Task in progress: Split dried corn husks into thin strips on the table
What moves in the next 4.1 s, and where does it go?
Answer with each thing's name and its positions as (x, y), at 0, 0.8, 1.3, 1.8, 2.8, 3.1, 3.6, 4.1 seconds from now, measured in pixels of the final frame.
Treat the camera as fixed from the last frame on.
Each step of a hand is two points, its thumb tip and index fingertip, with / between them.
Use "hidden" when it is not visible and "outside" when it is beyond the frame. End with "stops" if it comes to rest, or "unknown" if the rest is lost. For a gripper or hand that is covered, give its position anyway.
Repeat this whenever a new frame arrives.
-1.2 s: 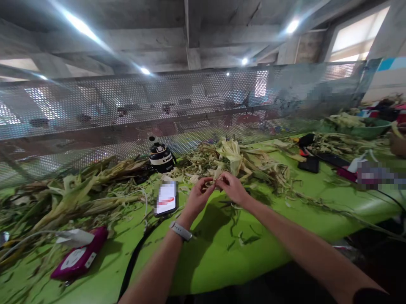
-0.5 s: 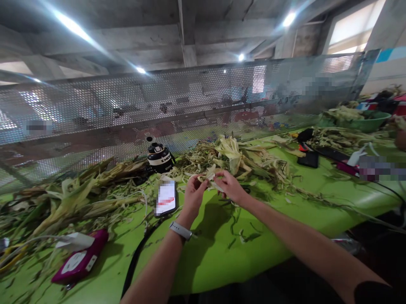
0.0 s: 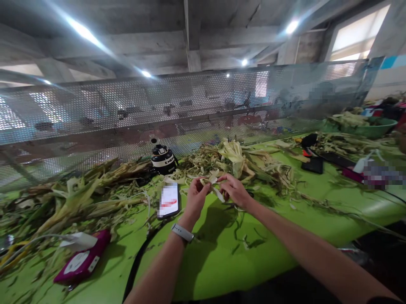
left hand: (211, 184)/(207, 180) (218, 189)/(215, 188) (221, 189)/(218, 187) (216, 186)/(213, 187) (219, 189)/(213, 186) (219, 188)/(212, 187) (219, 190)/(214, 189) (222, 191)/(215, 189)
right hand: (219, 185)/(216, 183) (217, 185)/(218, 186) (219, 182)/(224, 187) (218, 185)/(224, 189) (218, 189)/(221, 180) (219, 187)/(220, 177) (221, 189)/(219, 178) (222, 190)/(218, 180)

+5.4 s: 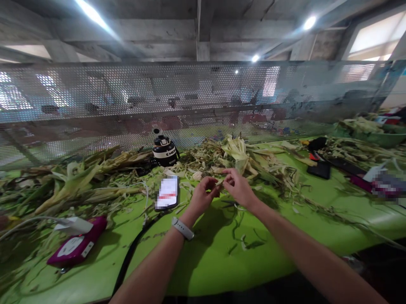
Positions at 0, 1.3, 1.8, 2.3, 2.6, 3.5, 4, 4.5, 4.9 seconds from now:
small pale corn husk piece: (219, 183) (224, 182) (224, 191) (224, 192) (222, 186) (215, 176) (213, 177) (216, 176) (215, 174)
left hand: (222, 186)/(217, 184) (220, 190)/(224, 188) (229, 197)/(222, 204) (231, 199)/(227, 203) (227, 191)/(222, 197) (219, 180)/(217, 181) (215, 178)/(212, 180) (222, 183)/(218, 182) (218, 180)/(214, 184)
right hand: (224, 182)/(222, 174) (224, 182)/(227, 185) (219, 184)/(223, 187) (219, 183)/(222, 186) (222, 176)/(227, 184) (216, 185)/(217, 190) (216, 185)/(219, 194) (221, 177)/(225, 185) (225, 177)/(227, 183)

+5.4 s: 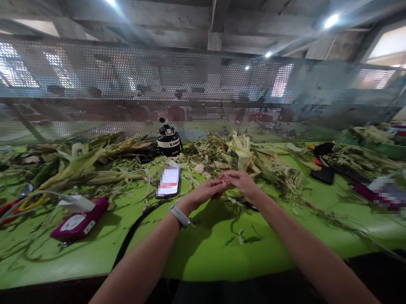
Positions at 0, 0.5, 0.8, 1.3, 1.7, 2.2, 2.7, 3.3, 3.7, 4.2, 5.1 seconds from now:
small pale corn husk piece: (225, 182) (228, 182) (225, 178) (218, 171) (217, 171) (217, 171) (216, 170) (219, 170) (219, 172) (220, 171) (214, 170)
left hand: (229, 186)/(227, 193) (230, 186)/(226, 194) (226, 179)/(222, 189) (220, 173)/(220, 181) (220, 172)/(218, 174) (220, 174)/(221, 175) (216, 170)/(215, 175) (218, 176)/(219, 176) (219, 176)/(217, 180) (223, 178)/(220, 183) (221, 176)/(216, 178)
right hand: (222, 177)/(219, 179) (226, 170)/(226, 178) (222, 172)/(229, 185) (238, 163)/(239, 174) (214, 184)/(218, 191) (218, 180)/(221, 191) (218, 184)/(222, 190) (219, 182)/(219, 174) (220, 179)/(217, 177) (224, 178)/(224, 176) (219, 181)/(221, 186)

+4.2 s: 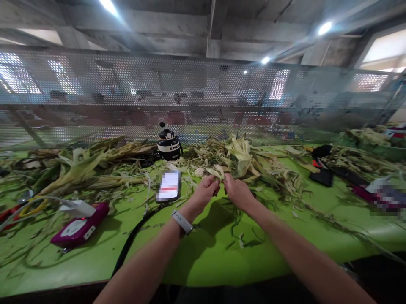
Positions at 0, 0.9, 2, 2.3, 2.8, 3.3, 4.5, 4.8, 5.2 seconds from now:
small pale corn husk piece: (219, 174) (214, 174) (221, 185) (223, 185) (226, 193) (222, 184) (215, 178) stops
left hand: (223, 182)/(219, 186) (221, 179)/(216, 181) (228, 187)/(223, 194) (229, 190)/(225, 197) (233, 193)/(230, 204) (223, 182)/(224, 189) (220, 179)/(215, 186) (217, 175)/(217, 180) (221, 179)/(217, 183)
right hand: (223, 181)/(223, 179) (219, 184)/(221, 189) (221, 178)/(227, 187) (224, 178)/(228, 185) (221, 176)/(221, 183) (225, 171)/(228, 181) (217, 187)/(220, 195) (225, 178)/(219, 178) (220, 183)/(222, 188)

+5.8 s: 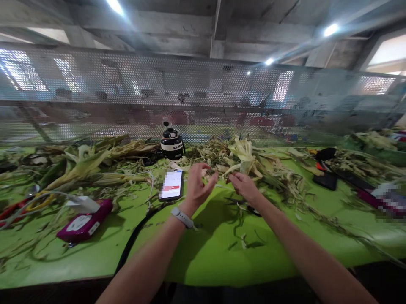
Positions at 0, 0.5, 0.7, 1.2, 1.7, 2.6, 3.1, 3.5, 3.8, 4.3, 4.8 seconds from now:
small pale corn husk piece: (224, 175) (223, 175) (222, 177) (211, 174) (220, 174) (220, 175) (220, 176) (225, 182) (227, 184) (229, 185) (232, 195)
left hand: (217, 175)/(211, 172) (227, 193)/(216, 187) (223, 184)/(214, 189) (214, 170)/(208, 184) (223, 180)/(220, 186) (221, 177)/(219, 188) (222, 178)/(219, 187) (230, 186)/(223, 194) (232, 189)/(226, 195) (233, 190)/(226, 198) (236, 197)/(229, 205)
right hand: (227, 176)/(228, 184) (222, 181)/(224, 186) (221, 182)/(222, 189) (219, 185)/(221, 191) (224, 181)/(220, 179) (221, 183)/(225, 192) (222, 186)/(224, 194) (225, 177)/(230, 186) (227, 176)/(230, 185) (229, 174)/(229, 181) (225, 182)/(221, 184)

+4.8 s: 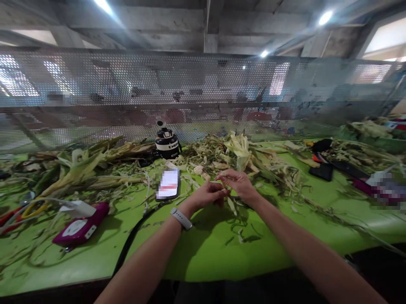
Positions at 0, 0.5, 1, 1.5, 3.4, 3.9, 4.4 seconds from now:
small pale corn husk piece: (227, 191) (216, 175) (214, 172) (206, 171) (195, 162) (213, 177) (212, 182)
left hand: (231, 193)/(225, 201) (216, 174)/(218, 179) (218, 174)/(216, 181) (211, 171)/(209, 179) (195, 162)/(196, 167) (221, 180)/(219, 187) (221, 183)/(218, 185)
right hand: (220, 178)/(217, 180) (225, 169)/(224, 182) (220, 179)/(225, 189) (218, 182)/(223, 191) unknown

